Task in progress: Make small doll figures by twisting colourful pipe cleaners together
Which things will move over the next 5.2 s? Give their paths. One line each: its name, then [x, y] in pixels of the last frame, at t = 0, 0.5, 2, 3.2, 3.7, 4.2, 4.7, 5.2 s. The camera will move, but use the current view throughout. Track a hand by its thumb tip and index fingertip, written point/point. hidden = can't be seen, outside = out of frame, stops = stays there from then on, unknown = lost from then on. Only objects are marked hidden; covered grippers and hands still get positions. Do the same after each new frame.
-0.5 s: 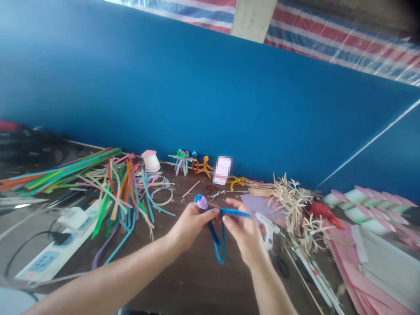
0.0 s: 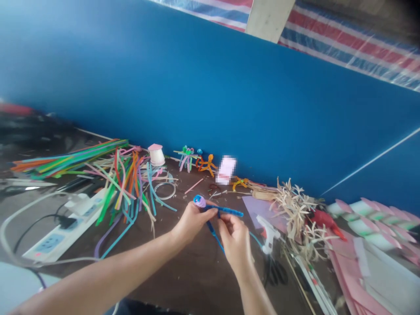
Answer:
blue pipe cleaner doll with purple head: [209, 208] [208, 221] [205, 227] [204, 214] [206, 225] [204, 219] [214, 210] [214, 212]
left hand: [217, 209]/[219, 209] [209, 226]/[216, 226] [209, 232]/[211, 232] [209, 218]/[212, 216] [206, 229]/[212, 230] [207, 225]/[206, 225] [210, 228]/[214, 219] [217, 221]/[217, 226]
right hand: [219, 219]/[216, 219] [223, 227]/[219, 231] [218, 221]/[216, 229] [209, 225]/[207, 237] [217, 225]/[213, 231] [212, 225]/[211, 230] [217, 219]/[214, 219] [218, 223]/[214, 222]

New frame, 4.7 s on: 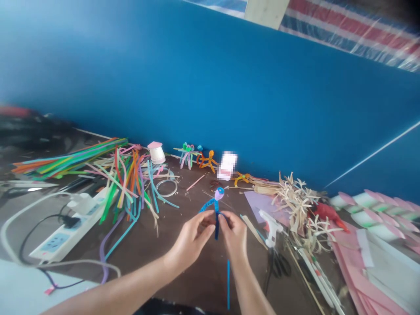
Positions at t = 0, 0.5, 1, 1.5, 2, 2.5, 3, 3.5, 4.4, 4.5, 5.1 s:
blue pipe cleaner doll with purple head: [217, 206] [216, 208] [219, 210] [221, 221] [213, 269] [215, 233] [220, 217] [217, 202] [217, 261] [216, 256] [214, 214]
left hand: [213, 224]/[217, 215] [220, 217]/[219, 221] [219, 220]/[216, 226] [214, 232]/[214, 238] [203, 252]/[206, 260] [205, 228]/[203, 229] [210, 215]/[208, 221] [210, 207]/[207, 212] [208, 246]/[207, 252] [206, 244]/[206, 249] [206, 211]/[202, 217]
right hand: [219, 215]/[216, 215] [221, 219]/[217, 218] [221, 218]/[221, 224] [217, 230]/[218, 230] [219, 241]/[215, 240] [229, 214]/[225, 219] [235, 222]/[230, 228] [220, 246]/[212, 241] [223, 217]/[222, 220] [223, 214]/[222, 217] [223, 236]/[219, 244]

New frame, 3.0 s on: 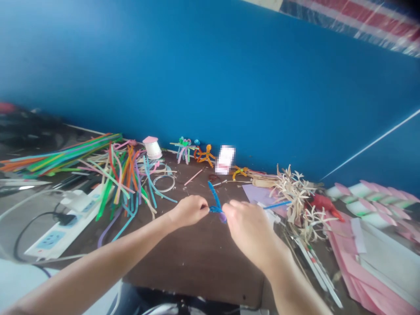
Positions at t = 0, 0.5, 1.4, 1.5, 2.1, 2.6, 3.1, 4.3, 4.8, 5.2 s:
blue pipe cleaner doll with purple head: [218, 210] [215, 196] [215, 252] [214, 248] [212, 208] [212, 199] [220, 247] [210, 213] [212, 205] [219, 209]
left hand: [208, 209]/[206, 215] [208, 200]/[205, 206] [206, 238]/[206, 244] [205, 236]/[204, 242] [204, 204]/[200, 210] [202, 202]/[200, 206] [208, 238]/[206, 244] [202, 214]/[200, 219] [204, 212]/[205, 215] [214, 217]/[215, 223]
right hand: [233, 214]/[228, 221] [219, 238]/[210, 234] [221, 210]/[220, 213] [221, 207]/[220, 210] [221, 229]/[217, 236] [221, 229]/[215, 226] [221, 213]/[222, 215] [217, 235]/[212, 243] [225, 232]/[218, 233] [216, 218]/[213, 216]

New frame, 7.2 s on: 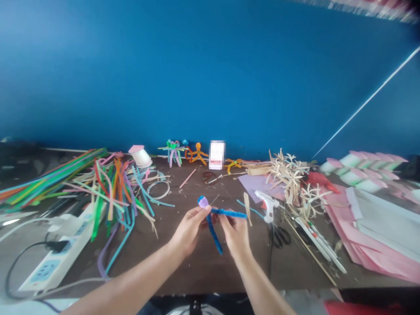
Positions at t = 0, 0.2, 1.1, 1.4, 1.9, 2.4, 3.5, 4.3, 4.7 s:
blue pipe cleaner doll with purple head: [210, 212] [211, 213] [206, 219] [207, 221] [206, 216] [205, 219] stops
left hand: [211, 208]/[216, 210] [212, 211]/[216, 211] [211, 219]/[212, 221] [211, 221]/[211, 221] [209, 215]/[212, 214] [210, 219]/[213, 220] [208, 216]/[211, 215] [210, 224]/[210, 223] [209, 224]/[210, 217]
right hand: [219, 212]/[213, 218] [219, 212]/[215, 218] [218, 219]/[216, 221] [215, 217]/[217, 223] [209, 216]/[212, 230] [216, 223]/[211, 227] [209, 217]/[209, 224] [214, 218]/[215, 224] [215, 215]/[216, 222]

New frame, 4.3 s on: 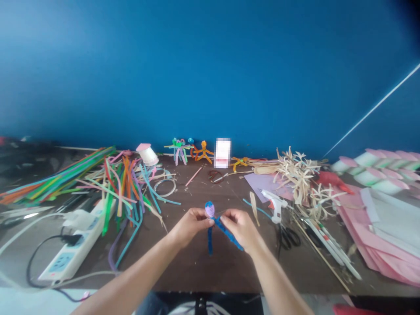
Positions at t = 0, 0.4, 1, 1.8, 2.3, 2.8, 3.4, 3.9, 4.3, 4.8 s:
blue pipe cleaner doll with purple head: [213, 220] [214, 219] [214, 223] [212, 218] [212, 224] [213, 222] [210, 220] [211, 230] [210, 235] [209, 227]
left hand: [216, 223]/[216, 222] [216, 223]/[216, 216] [216, 223]/[215, 219] [213, 217]/[211, 216] [215, 225]/[213, 223] [217, 222]/[216, 219] [213, 216]/[211, 219] [215, 232]/[213, 235] [214, 237]/[210, 238] [211, 226]/[211, 222]
right hand: [220, 217]/[221, 223] [221, 214]/[222, 221] [222, 218]/[224, 224] [218, 225]/[212, 224] [221, 221]/[218, 222] [215, 218]/[218, 224] [219, 223]/[216, 225] [220, 221]/[218, 225] [214, 227]/[218, 228] [213, 225]/[218, 232]

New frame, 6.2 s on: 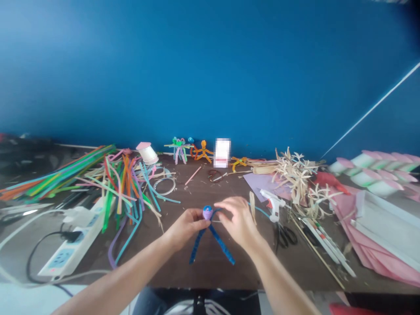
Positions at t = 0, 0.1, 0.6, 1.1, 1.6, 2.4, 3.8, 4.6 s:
left hand: [213, 223]/[213, 222] [212, 220]/[213, 220] [216, 224]/[217, 223] [211, 219]/[210, 219] [203, 217]/[207, 220] [212, 218]/[213, 219] [211, 222]/[210, 227] [210, 215]/[207, 215]
right hand: [219, 213]/[213, 210] [222, 213]/[215, 207] [222, 223]/[215, 225] [220, 233]/[210, 223] [223, 224]/[215, 218] [220, 233]/[210, 220] [222, 217]/[220, 224] [212, 228]/[209, 240]

